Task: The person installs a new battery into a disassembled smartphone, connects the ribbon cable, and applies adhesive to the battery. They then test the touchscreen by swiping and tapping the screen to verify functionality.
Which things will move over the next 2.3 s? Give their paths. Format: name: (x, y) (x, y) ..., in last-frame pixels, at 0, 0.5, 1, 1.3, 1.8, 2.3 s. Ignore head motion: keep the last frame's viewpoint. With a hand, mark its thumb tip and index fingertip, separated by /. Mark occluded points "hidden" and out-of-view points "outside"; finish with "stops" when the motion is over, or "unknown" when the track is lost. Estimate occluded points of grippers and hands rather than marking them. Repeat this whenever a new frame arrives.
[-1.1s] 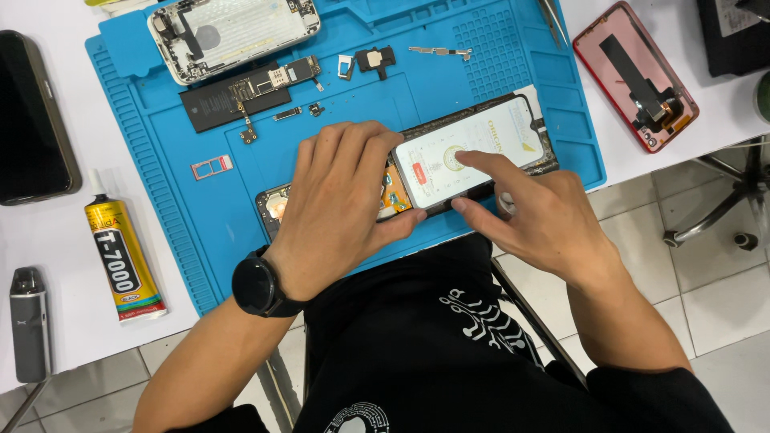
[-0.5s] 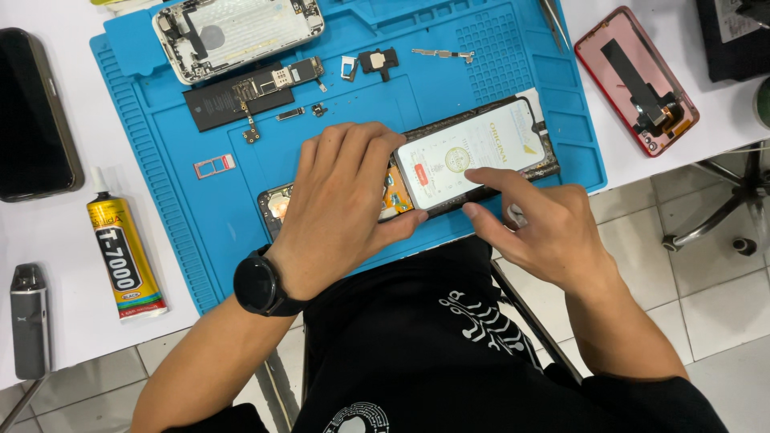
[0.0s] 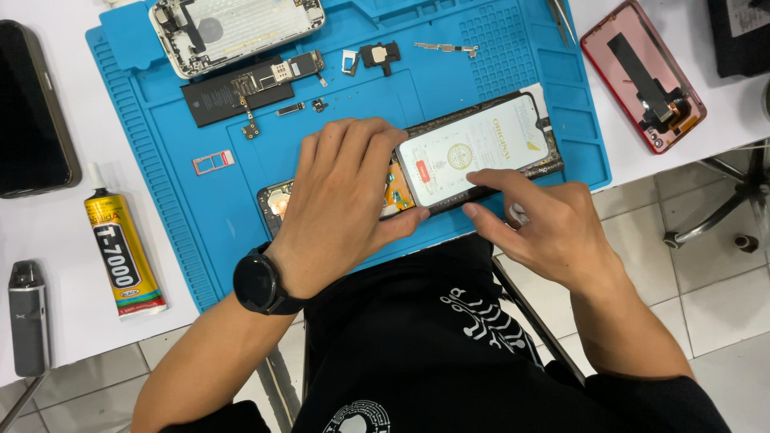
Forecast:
right hand: (473, 209)/(478, 181) (463, 175)/(453, 141) (480, 183)/(460, 162) (479, 187)/(461, 163) (486, 192)/(471, 182) (481, 198)/(469, 186)

